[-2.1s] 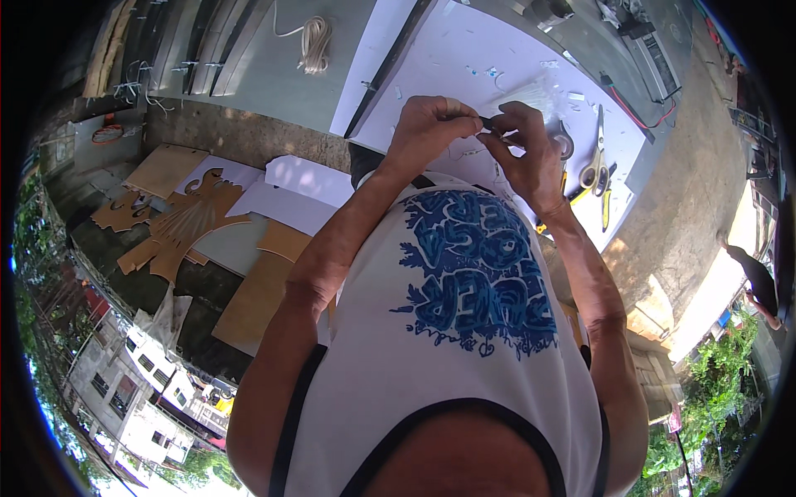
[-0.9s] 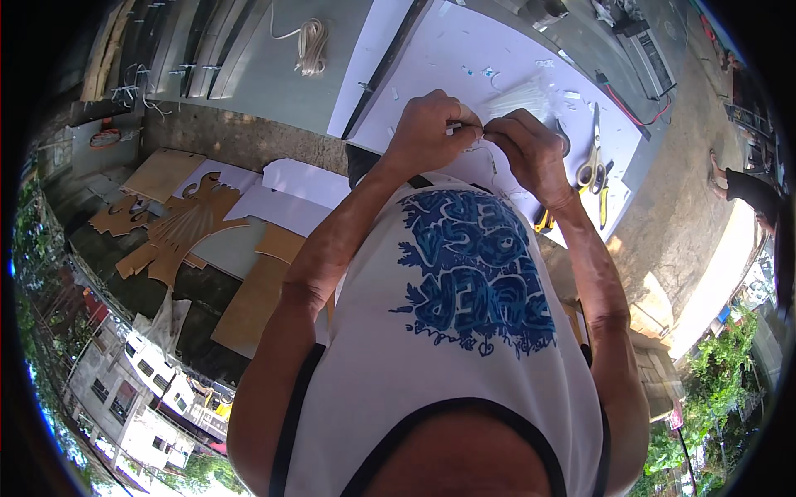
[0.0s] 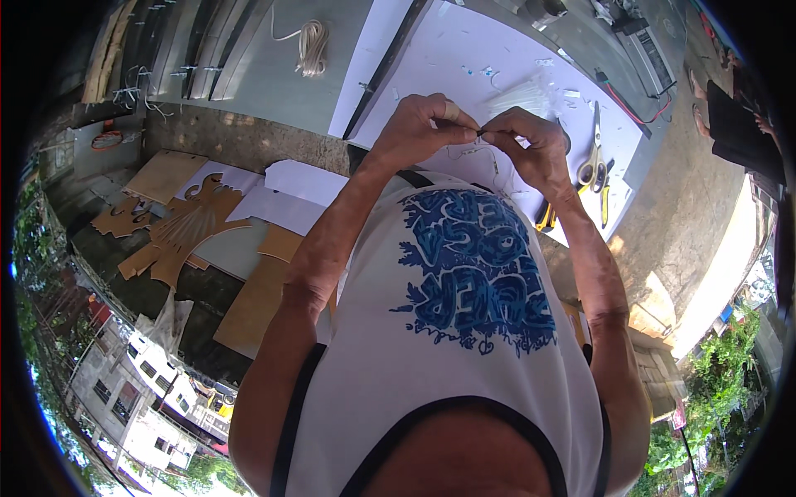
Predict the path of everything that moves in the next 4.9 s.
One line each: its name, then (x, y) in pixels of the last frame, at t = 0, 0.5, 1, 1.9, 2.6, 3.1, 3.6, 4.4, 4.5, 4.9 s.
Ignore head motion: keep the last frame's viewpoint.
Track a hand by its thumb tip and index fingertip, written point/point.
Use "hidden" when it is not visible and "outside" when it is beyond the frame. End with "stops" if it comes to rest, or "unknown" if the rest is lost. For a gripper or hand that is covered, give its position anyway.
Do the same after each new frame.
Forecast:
black electrical tape roll: (565, 142) (565, 142) (565, 142) (565, 142) (561, 139) (522, 146) (495, 141) (473, 182) (477, 185) (471, 181)
white wired LED module string: (478, 148) (485, 151) (479, 152) (493, 168) stops
small piece of black tape: (480, 132) (484, 131) (481, 135) (455, 93) stops
left hand: (472, 140)/(476, 128) (480, 141)/(480, 128) (476, 137)/(478, 126) (441, 86)/(439, 74) (502, 108)/(512, 95) (510, 148)/(517, 127) (494, 159)/(493, 138) (498, 175)/(504, 143) (500, 184)/(515, 149) (495, 187)/(521, 150)
right hand: (490, 136)/(488, 128) (493, 138)/(493, 134) (489, 140)/(490, 132) (572, 125)/(572, 115) (563, 142)/(565, 139) (519, 142)/(512, 129) (521, 139)/(514, 137) (529, 148)/(517, 148) (532, 149)/(519, 149) (589, 163)/(597, 169)

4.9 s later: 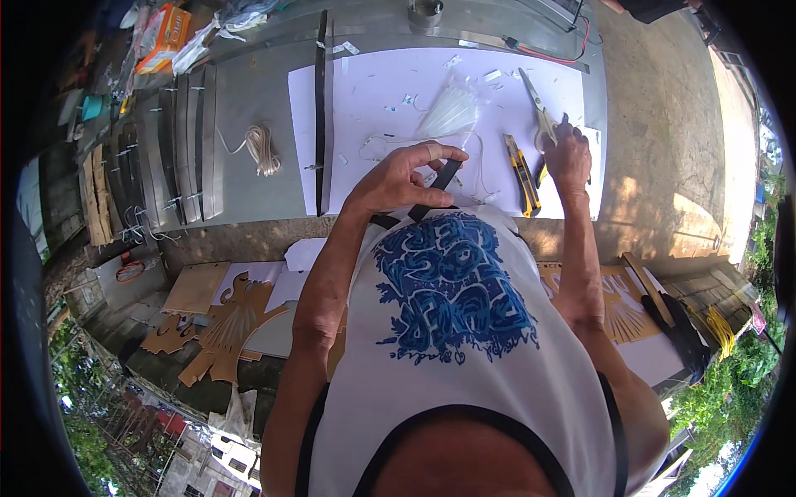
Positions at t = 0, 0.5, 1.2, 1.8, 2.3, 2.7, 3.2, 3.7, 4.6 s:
black electrical tape roll: (420, 210) (393, 194) (397, 205) (403, 194) (462, 149) (504, 120) stops
scissors with yellow-grey handles: (544, 121) (526, 148) (478, 184) (509, 174) (545, 130) stops
white wired LED module string: (470, 183) (470, 183) (470, 183) (470, 183) (470, 183) (470, 183) (470, 183) (408, 164) (433, 166)
small piece of black tape: hidden hidden hidden (441, 131) (465, 115) (483, 104) (469, 132) (419, 157) (425, 143)
small piece of black tape: (388, 135) (388, 135) (388, 135) (388, 135) (388, 135) (388, 135) (389, 138) (390, 141) (408, 150)
left hand: (448, 204)/(462, 156) (425, 184)/(430, 104) (435, 202)/(442, 112) (435, 189)/(433, 107) (534, 123)/(524, 67) (479, 136)/(473, 84) (422, 148)/(420, 125) (378, 143)/(379, 131) (403, 163)/(407, 154)
right hand: (544, 130)/(555, 131) (535, 183)/(525, 166) (508, 213)/(492, 203) (520, 206)/(515, 186) (550, 150)/(557, 141) (508, 128)/(513, 108) (479, 138)/(479, 132) (429, 156)/(425, 155) (434, 139)/(428, 137)

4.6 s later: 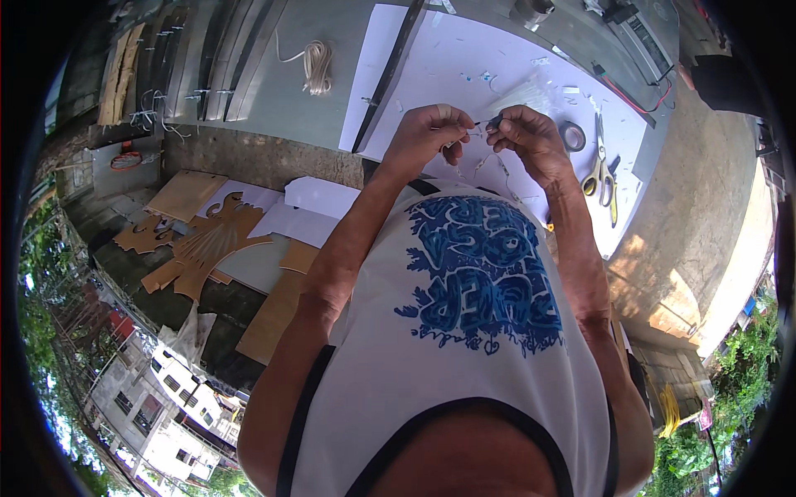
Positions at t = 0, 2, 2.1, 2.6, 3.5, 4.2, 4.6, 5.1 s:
white wired LED module string: (483, 149) (473, 151) (472, 154) (474, 154) (469, 151) (467, 154) stops
small piece of black tape: (494, 123) (479, 130) (480, 131) (484, 123) (472, 127) stops
right hand: (504, 124)/(498, 119) (493, 130)/(482, 130) (490, 127)/(481, 127) (494, 122)/(488, 122) (483, 127)/(472, 109) (483, 127)/(480, 117) stops

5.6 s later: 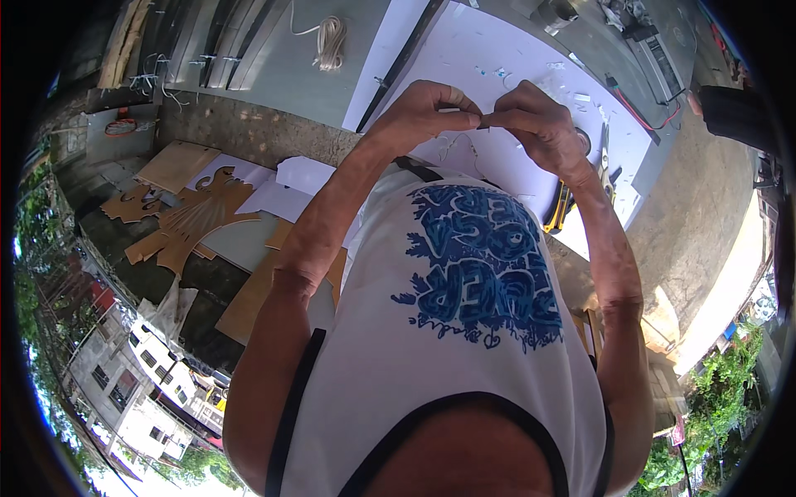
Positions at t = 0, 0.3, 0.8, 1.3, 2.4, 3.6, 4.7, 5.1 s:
small piece of black tape: (483, 122) (483, 131) (489, 138) (487, 147) (494, 148) (493, 150) (499, 141) (493, 141)
left hand: (478, 123)/(476, 119) (474, 130)/(477, 125) (477, 139)/(483, 133) (477, 145)/(481, 137) (488, 139)/(489, 140) (483, 155)/(485, 149) (488, 147)/(490, 143) (486, 145)/(486, 143)
right hand: (503, 123)/(487, 114) (502, 129)/(492, 113) (499, 135)/(495, 132) (499, 146)/(495, 143) (500, 163)/(502, 131) (497, 152)/(495, 149) (505, 152)/(514, 138) (505, 154)/(504, 142)

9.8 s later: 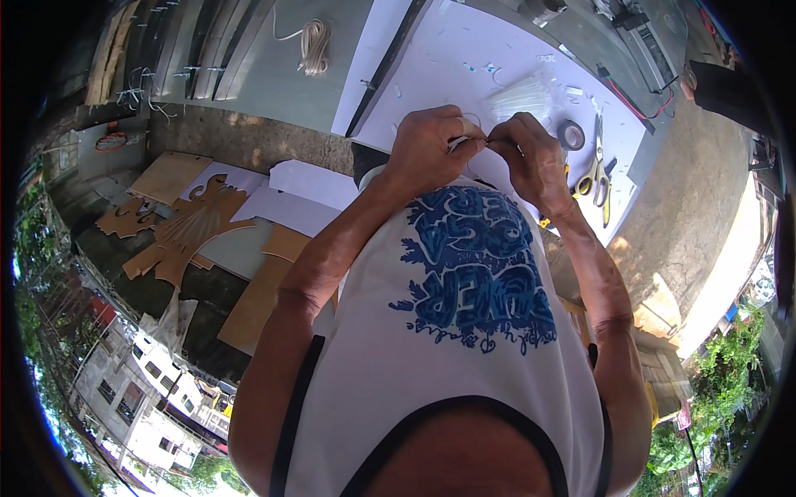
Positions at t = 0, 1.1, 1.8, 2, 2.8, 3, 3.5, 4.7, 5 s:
white wired LED module string: (476, 145) (475, 144) (466, 147) (465, 143) (519, 83) (519, 83) (519, 83) (523, 93) (481, 72)
left hand: (480, 143)/(484, 131) (478, 150)/(477, 138) (466, 140)/(467, 135) (461, 140)/(464, 136) (503, 249)/(576, 170) outside outside (509, 78)/(520, 48) (458, 41)/(473, 48)
right hand: (497, 142)/(499, 136) (495, 145)/(494, 137) (481, 147)/(484, 138) (479, 143)/(482, 138) (574, 107)/(571, 98) (559, 138)/(559, 132) (560, 161)/(556, 152) (560, 56)/(548, 43) (520, 24)/(520, 9)

